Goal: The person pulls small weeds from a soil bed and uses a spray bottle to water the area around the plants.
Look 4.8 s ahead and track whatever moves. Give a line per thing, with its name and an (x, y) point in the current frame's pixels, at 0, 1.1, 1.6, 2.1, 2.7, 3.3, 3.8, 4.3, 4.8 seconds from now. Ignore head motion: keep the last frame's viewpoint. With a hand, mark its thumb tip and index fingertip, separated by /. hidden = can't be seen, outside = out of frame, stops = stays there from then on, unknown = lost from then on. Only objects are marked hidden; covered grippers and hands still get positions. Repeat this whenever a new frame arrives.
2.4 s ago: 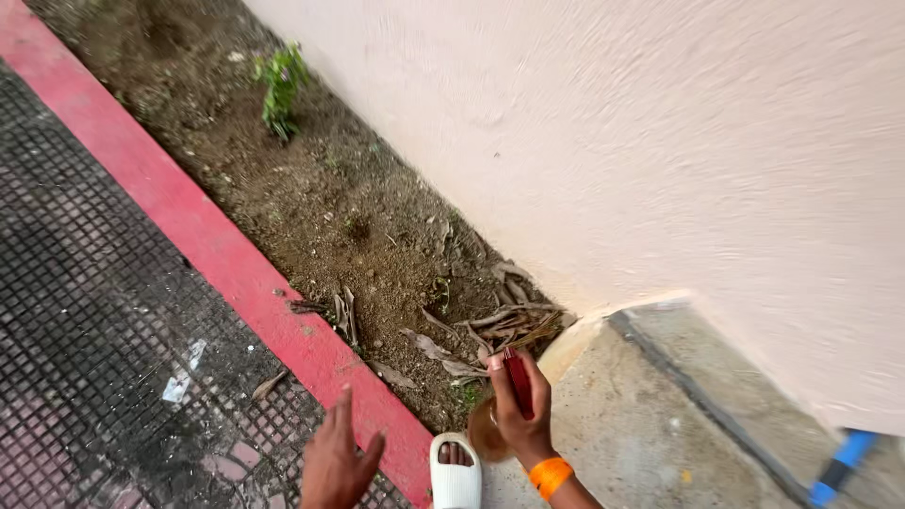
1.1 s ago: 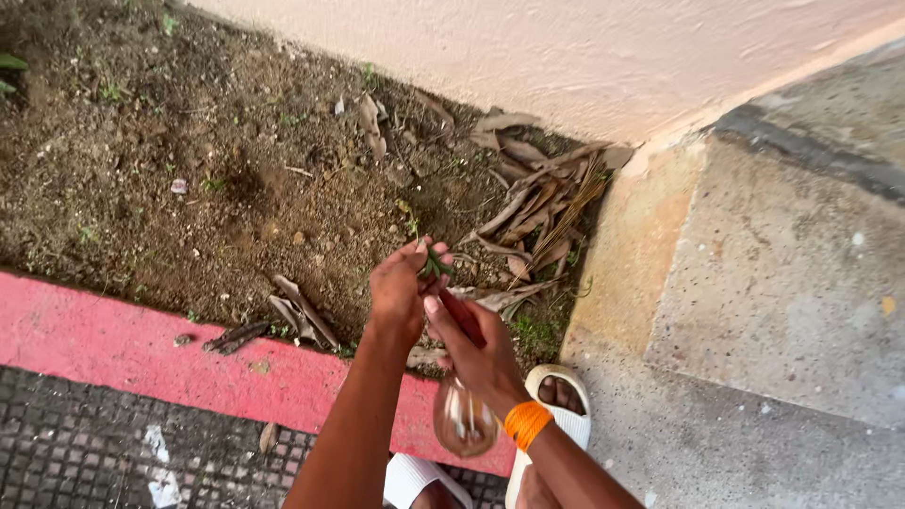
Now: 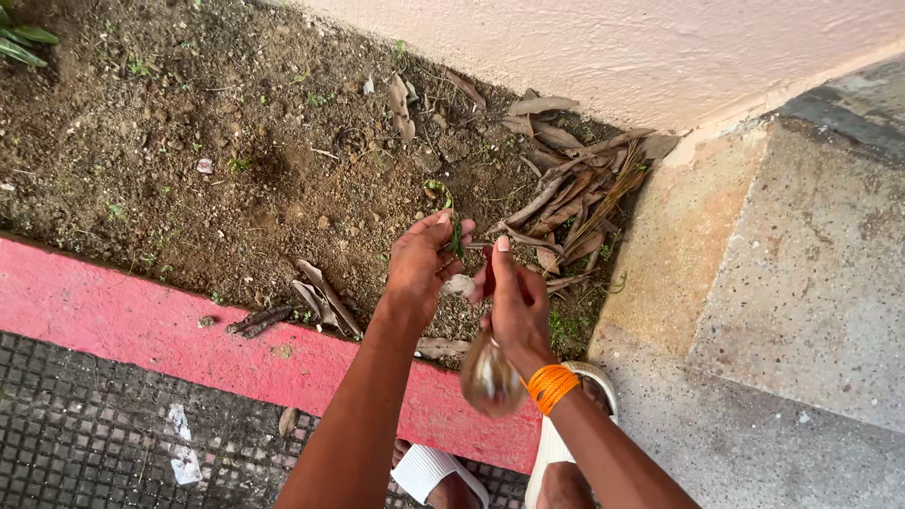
clear spray bottle with red trigger head: (492, 353) (495, 350) (502, 346) (497, 333) (487, 324) (484, 324) (496, 303) (492, 317) (498, 299)
left hand: (444, 223)/(453, 212) (427, 230)/(427, 229) (433, 224)/(435, 237) (445, 202)/(437, 189) (414, 183)/(434, 191) (427, 181)/(428, 193) (433, 184)/(438, 192) (431, 190)/(438, 182) (446, 220)/(450, 218)
right hand: (503, 243)/(479, 286) (488, 233)/(474, 280) (490, 236)/(478, 280) (489, 227)/(476, 274) (478, 235)/(470, 273) (486, 233)/(472, 266) (485, 237)/(482, 268) (471, 239)/(473, 278) (523, 241)/(495, 250)

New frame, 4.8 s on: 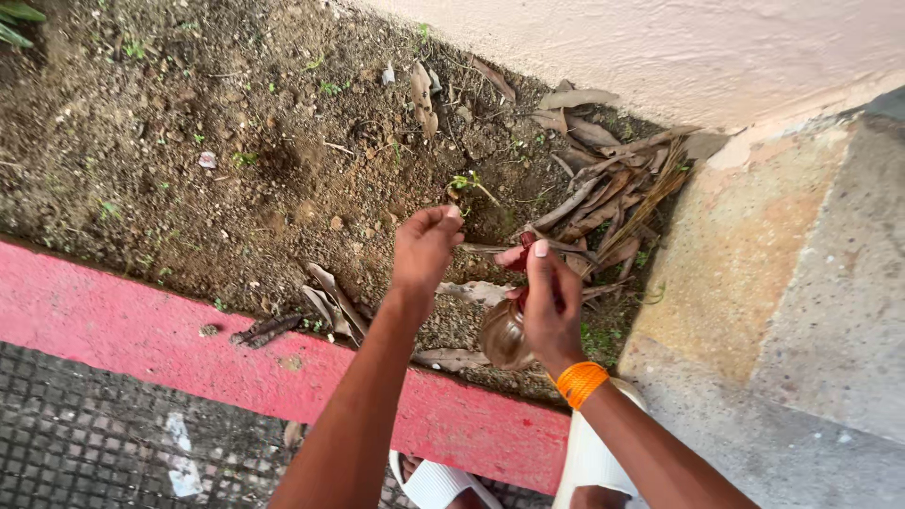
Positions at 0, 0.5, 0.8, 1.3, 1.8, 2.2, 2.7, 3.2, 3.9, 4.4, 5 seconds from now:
clear spray bottle with red trigger head: (511, 317) (574, 357) (641, 338) (547, 328) (526, 325) (521, 360) (519, 360) (533, 348) (487, 494) (253, 427) (262, 247)
left hand: (453, 218)/(458, 215) (491, 223)/(509, 216) (487, 233)/(505, 234) (472, 224)/(484, 225) (464, 218)/(469, 198) (466, 225)/(464, 198) (456, 230)/(453, 210) (453, 244)/(462, 242) (398, 314)/(436, 317) (251, 291)/(335, 305) (284, 217)/(300, 227)
right hand: (542, 252)/(508, 258) (664, 308)/(588, 303) (765, 336)/(677, 293) (574, 269)/(542, 267) (526, 269)/(506, 273) (508, 282)/(496, 312) (515, 254)/(503, 306) (549, 268)/(518, 292) (480, 389)/(464, 349) outside (278, 193)/(284, 175)

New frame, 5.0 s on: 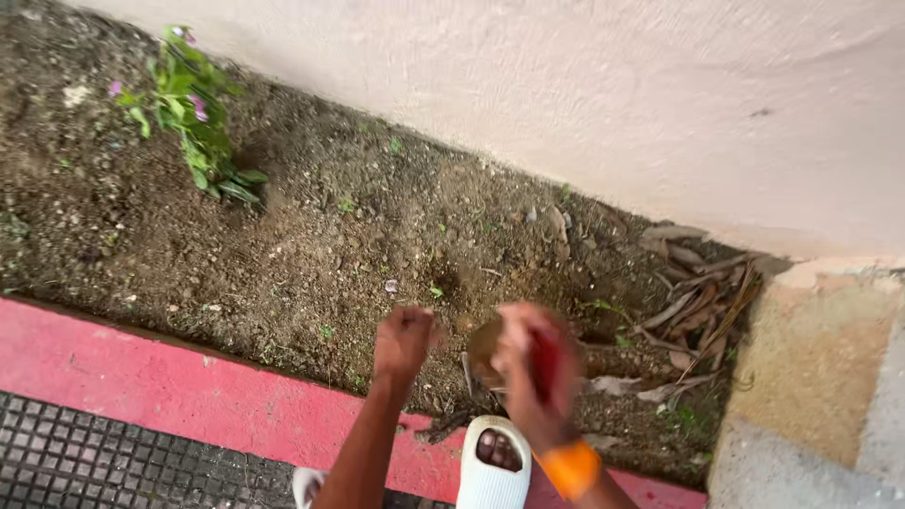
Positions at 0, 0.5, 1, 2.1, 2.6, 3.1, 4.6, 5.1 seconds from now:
clear spray bottle with red trigger head: (512, 356) (469, 357) (464, 374) (482, 337) (462, 339) (464, 346) (464, 407) (487, 367)
left hand: (425, 315)/(431, 321) (419, 287)/(424, 295) (430, 268)/(432, 272) (426, 270)/(430, 261) (424, 273)/(430, 259) (426, 265)/(433, 260) (429, 271)/(432, 263) (428, 271)/(429, 263)
right hand: (523, 324)/(516, 311) (460, 309)/(457, 309) (450, 332)/(454, 341) (472, 323)/(475, 309) (434, 315)/(447, 311) (429, 329)/(448, 328) (468, 318)/(453, 356) (492, 330)/(486, 328)

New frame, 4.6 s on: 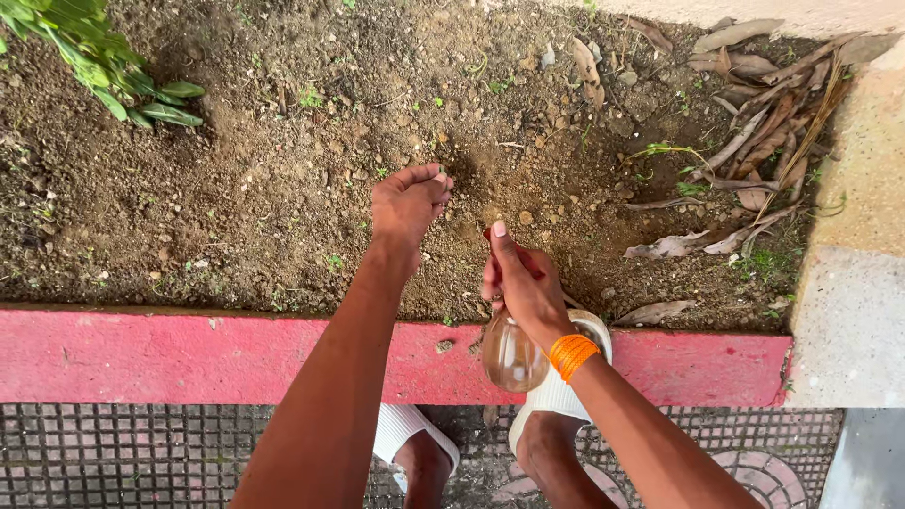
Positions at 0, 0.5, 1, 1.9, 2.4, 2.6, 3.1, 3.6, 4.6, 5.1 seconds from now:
clear spray bottle with red trigger head: (513, 332) (536, 285) (537, 231) (487, 260) (507, 244) (532, 243) (509, 299) (507, 313) (500, 304) (496, 279)
left hand: (443, 181)/(445, 171) (443, 181)/(441, 171) (458, 223)/(453, 231) (461, 220)/(494, 246) (459, 238)/(489, 237) (457, 233)/(481, 237) (475, 226)/(454, 195) (453, 188)/(459, 182) (445, 181)/(452, 172) (446, 179)/(450, 171)
right hand: (502, 230)/(491, 277) (536, 239)/(527, 237) (553, 153)/(584, 154) (488, 252)/(515, 211) (495, 178)/(552, 134) (532, 184)/(530, 169) (497, 252)/(511, 230) (455, 255)/(467, 261) (473, 233)/(473, 238) (486, 231)/(468, 230)

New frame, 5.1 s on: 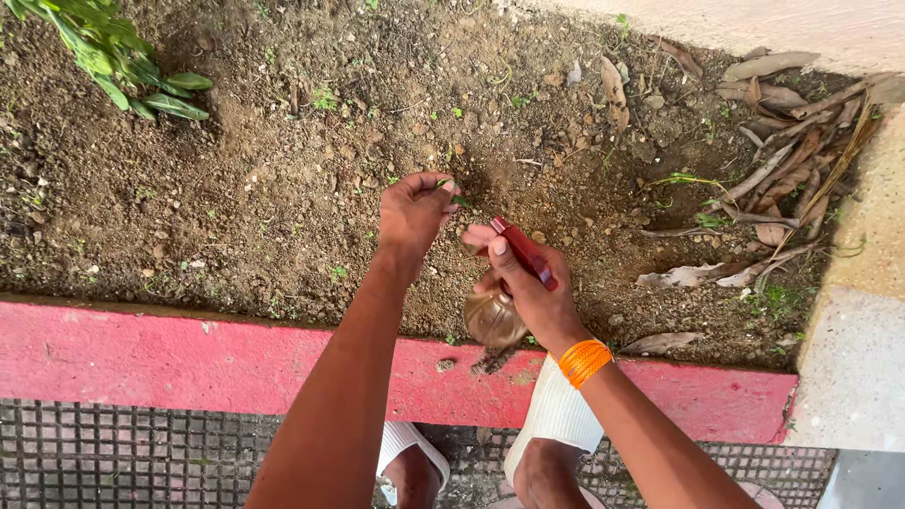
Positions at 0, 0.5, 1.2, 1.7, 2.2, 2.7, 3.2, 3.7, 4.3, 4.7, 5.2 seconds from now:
clear spray bottle with red trigger head: (502, 294) (511, 304) (503, 310) (484, 287) (502, 244) (499, 258) (504, 256) (520, 291) (513, 329) (500, 335) (506, 323)
left hand: (450, 188)/(454, 180) (452, 184)/(458, 178) (468, 239)/(487, 252) (451, 252)/(483, 255) (449, 257)/(469, 245) (448, 237)/(486, 240) (445, 263)/(470, 249) (435, 234)/(447, 246) (462, 182)/(450, 162) (445, 192)/(459, 178) (441, 179)/(456, 173)
right hand: (495, 246)/(474, 243) (497, 229)/(489, 255) (501, 234)/(476, 267) (451, 247)/(451, 237) (473, 203)/(493, 208) (497, 201)/(482, 183) (495, 186)/(504, 169) (491, 216)/(497, 218) (473, 256)/(484, 262) (466, 255)/(470, 266) (475, 249)/(475, 260)

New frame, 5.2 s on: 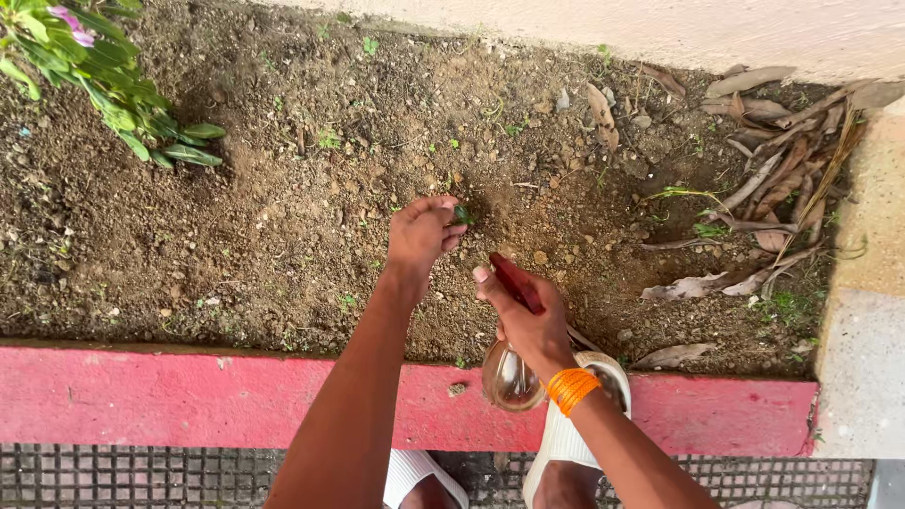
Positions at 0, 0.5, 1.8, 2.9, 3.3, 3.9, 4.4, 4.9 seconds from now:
clear spray bottle with red trigger head: (515, 351) (516, 344) (508, 354) (480, 349) stops
left hand: (445, 211)/(459, 204) (448, 213)/(459, 205) (430, 228)/(433, 197) (428, 213)/(438, 210) stops
right hand: (480, 279)/(481, 289) (482, 268)/(488, 270) (480, 269)/(481, 279) (463, 252)/(458, 283) (475, 240)/(465, 286) (489, 237)/(470, 284) stops

